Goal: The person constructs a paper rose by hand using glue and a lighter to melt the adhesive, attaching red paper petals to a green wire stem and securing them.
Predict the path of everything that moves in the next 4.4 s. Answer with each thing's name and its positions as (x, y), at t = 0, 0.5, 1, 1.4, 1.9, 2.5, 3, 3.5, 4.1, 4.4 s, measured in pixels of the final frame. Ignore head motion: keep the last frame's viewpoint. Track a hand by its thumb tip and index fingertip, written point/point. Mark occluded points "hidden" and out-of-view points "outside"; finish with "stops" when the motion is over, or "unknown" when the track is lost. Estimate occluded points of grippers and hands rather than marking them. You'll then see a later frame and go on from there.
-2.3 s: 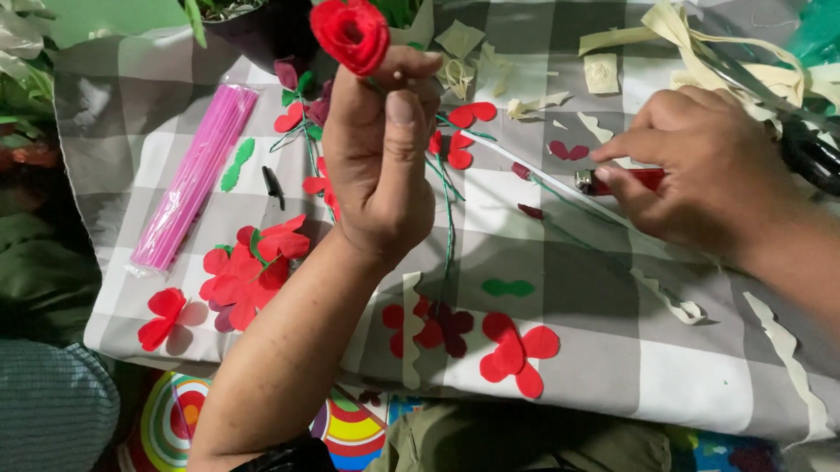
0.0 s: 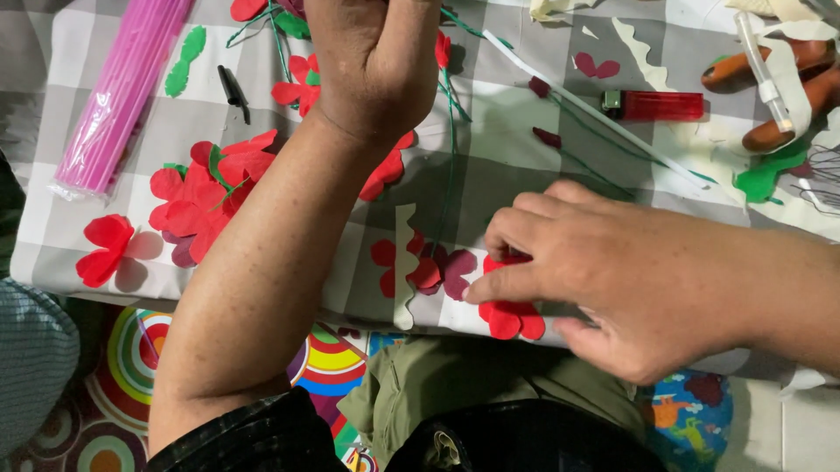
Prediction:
red paper rose on green wire stem: hidden outside (672, 80) (796, 64) (786, 57) stops
red paper petal cutout: (509, 302) (582, 289) (745, 156) (714, 172) (676, 158) (797, 73) (786, 123) (785, 136) (749, 94) (745, 89)
layered red paper petal cutouts: (513, 319) (613, 251) (742, 164) (727, 161) stops
right hand: (557, 328)/(476, 308) (625, 272)/(579, 279) (758, 187)/(733, 108) (755, 132)/(757, 111) (682, 183)/(679, 163) (766, 103)/(750, 88) (743, 160)/(726, 88) (753, 159)/(792, 129) (743, 131)/(732, 131) (749, 112)/(752, 131)

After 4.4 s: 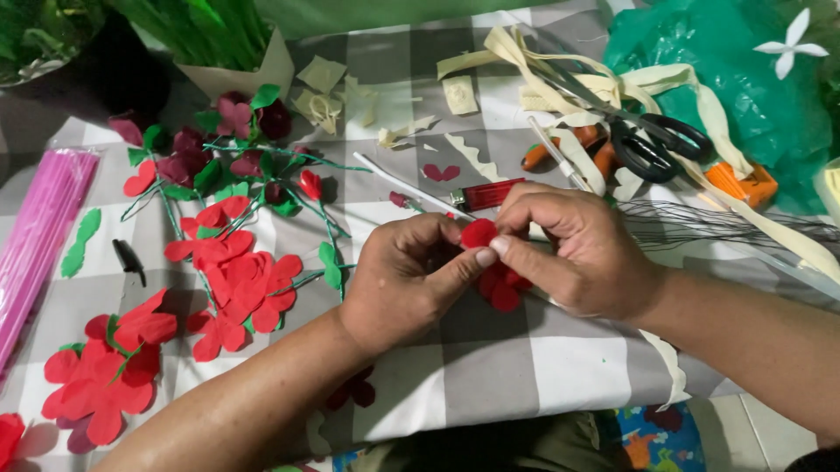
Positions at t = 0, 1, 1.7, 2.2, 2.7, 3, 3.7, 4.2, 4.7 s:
red paper petal cutout: (479, 235) (442, 196) (406, 191) (397, 194) (394, 198) (393, 201) (417, 207) stops
black-handled scissors: (621, 121) (626, 122) (643, 80) (625, 118) (600, 111) (555, 198) (520, 237) (513, 241) (511, 242)
bunch of cream fabric strips: (591, 85) (591, 85) (571, 95) (550, 101) (526, 128) stops
left hand: (490, 252)/(478, 263) (451, 214)/(444, 219) (419, 205)/(422, 207) (411, 209)/(412, 212) (408, 213)/(413, 212) (407, 212)/(410, 212) (431, 225)/(431, 225) (433, 232)/(431, 234) (434, 229)/(431, 233)
right hand: (497, 243)/(505, 254) (642, 152)/(643, 123) (669, 129)/(678, 64) (666, 168)/(649, 93) (654, 202)/(587, 113) (607, 247)/(546, 170) (559, 302)/(506, 228) (555, 303)/(502, 229) (548, 299)/(499, 231)

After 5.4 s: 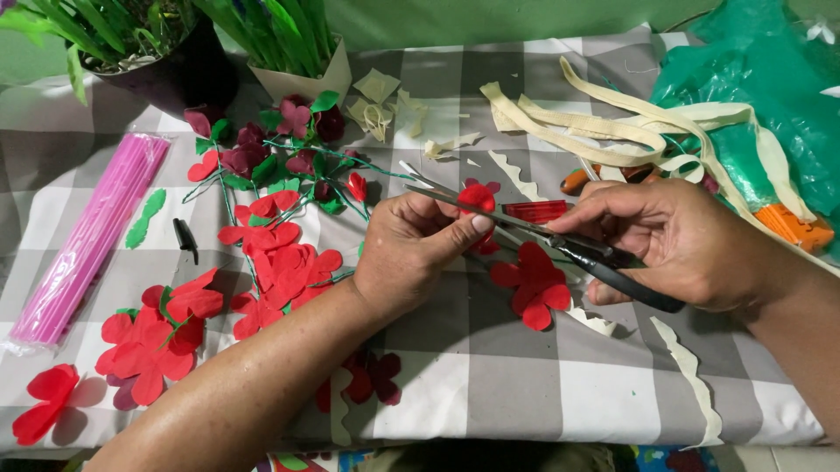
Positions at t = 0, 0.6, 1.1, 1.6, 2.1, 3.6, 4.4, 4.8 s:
red paper rose on green wire stem: (486, 244) (486, 244) (486, 244) (486, 244) (486, 244) (486, 244) (505, 203) (511, 155)
red paper petal cutout: (476, 199) (475, 200) (490, 216) (513, 245) (509, 243) (366, 109) (417, 151) (456, 185)
black-handled scissors: (560, 241) (628, 138) (626, 169) (609, 151) stops
left hand: (485, 223)/(475, 226) (481, 221)/(461, 220) (499, 234)/(476, 242) (527, 270)/(485, 263) (522, 267)/(500, 259) (354, 94)/(358, 115) (419, 140)/(413, 158) (462, 171)/(443, 190)
right hand: (586, 302)/(546, 233) (641, 193)/(642, 124) (667, 175)/(644, 169) (526, 246)/(528, 234) (530, 247)/(516, 239) (518, 170)/(514, 165) (518, 185)/(513, 186) (519, 163)/(530, 151)

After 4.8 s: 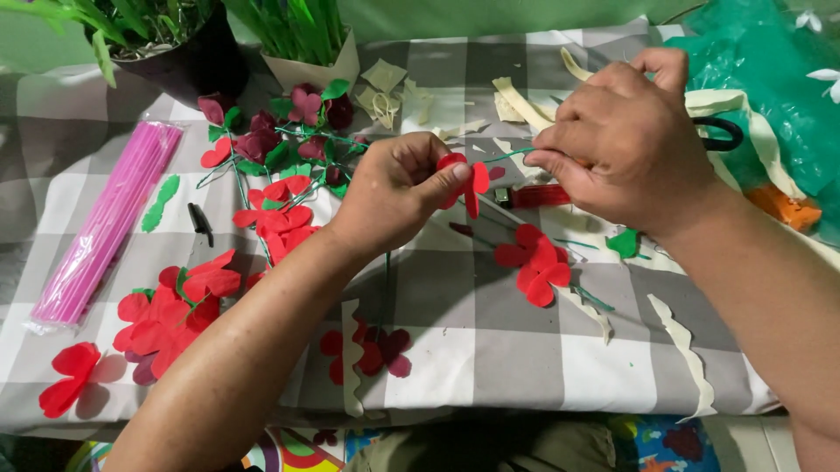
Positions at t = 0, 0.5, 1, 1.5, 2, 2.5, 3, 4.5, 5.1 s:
red paper rose on green wire stem: (522, 151) (532, 153) (516, 175) outside (630, 62) (618, 63) (633, 74) (765, 51) (700, 168)
red paper petal cutout: (465, 181) (480, 201) (478, 205) (441, 170) (486, 220) (495, 227) (503, 227) (502, 213) (498, 206)
left hand: (471, 167)/(451, 187) (482, 186)/(461, 202) (478, 195)/(458, 203) (443, 151)/(433, 167) (490, 202)/(481, 216) (498, 208)/(486, 223) (505, 212)/(492, 228) (494, 199)/(477, 215) (489, 199)/(493, 203)
right hand: (528, 159)/(540, 147) (540, 129)/(558, 151) (576, 152)/(526, 168) (608, 99)/(634, 89) (528, 174)/(524, 165) (550, 153)/(535, 158) (566, 148)/(549, 159) (588, 137)/(588, 152) (529, 196)/(536, 188)

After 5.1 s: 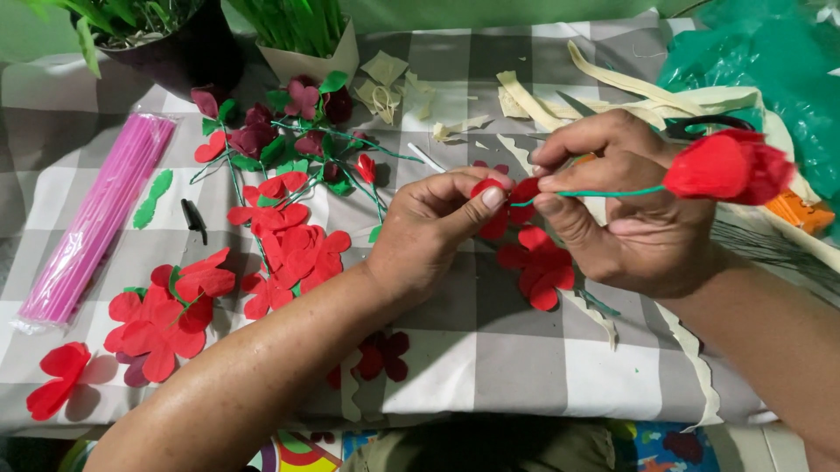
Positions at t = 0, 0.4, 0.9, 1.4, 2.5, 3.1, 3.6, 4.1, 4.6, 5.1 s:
red paper rose on green wire stem: (726, 168) (656, 79) (621, 111) (569, 133) (479, 141) (484, 136) (481, 164) (493, 167) (502, 172) (491, 171)
red paper petal cutout: (507, 205) (525, 194) (515, 171) (540, 147) (467, 181) (476, 166) (476, 190) (486, 190) (495, 196) (487, 197)
black-handled scissors: (676, 128) (676, 128) (676, 128) (676, 128) (676, 128) (676, 128) (676, 128) (676, 128) (662, 153) (659, 145)
left hand: (497, 197)/(501, 201) (459, 190)/(499, 177) (482, 184)/(485, 174) (476, 180)/(477, 178) (488, 193)/(507, 186) (479, 188)/(475, 209) (483, 204)/(482, 230) (493, 203)/(484, 227) (492, 201)/(512, 216) (492, 209)/(514, 192)
right hand: (541, 195)/(548, 186) (525, 173)/(527, 167) (529, 169)/(518, 160) (563, 164)/(555, 142) (567, 174)/(545, 151) (574, 186)/(558, 159) (497, 227)/(531, 185) (584, 171)/(586, 154) (676, 137)/(674, 142) (610, 157)/(607, 136)

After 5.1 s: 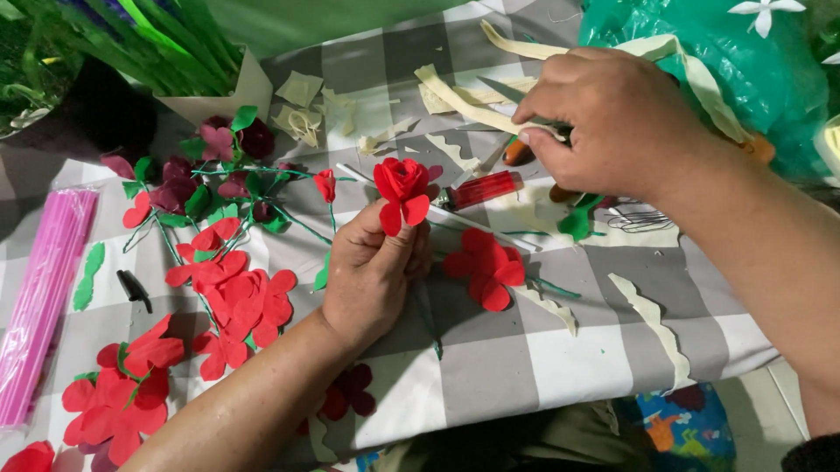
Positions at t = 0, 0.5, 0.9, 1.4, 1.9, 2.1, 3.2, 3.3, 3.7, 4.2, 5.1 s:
red paper rose on green wire stem: (402, 180) (397, 180) (395, 182) (391, 186) (377, 184) (380, 186) (401, 192) (404, 191) (415, 202) stops
red paper petal cutout: (403, 207) (393, 209) (392, 212) (389, 218) (377, 218) (379, 218) (401, 226) (403, 225) (409, 236) stops
red lighter: (480, 190) (480, 190) (480, 190) (480, 190) (480, 190) (480, 190) (489, 147) (499, 145) (496, 196) (490, 208) (487, 199)
translucent glue stick: hidden hidden (486, 129) (466, 162) (410, 169) (424, 177) (433, 180) (437, 179) (457, 192) stops
left hand: (410, 219)/(432, 196) (402, 213)/(435, 206) (406, 217)/(438, 253) (404, 233)/(442, 220) (395, 227)/(441, 227) (393, 230)/(425, 238) (406, 239)/(429, 226) (407, 240)/(430, 227) (400, 248)/(428, 237) (405, 250)/(435, 220) (413, 245)/(436, 205)
right hand: (529, 134)/(522, 112) (476, 183)/(441, 166) (475, 145)/(477, 143) (487, 175)/(499, 175) (503, 150)/(493, 139) (567, 70)/(569, 74) (491, 157)/(486, 178) (502, 131)/(486, 167) (475, 163)/(487, 210) (478, 175)/(492, 228) (479, 169)/(480, 215)

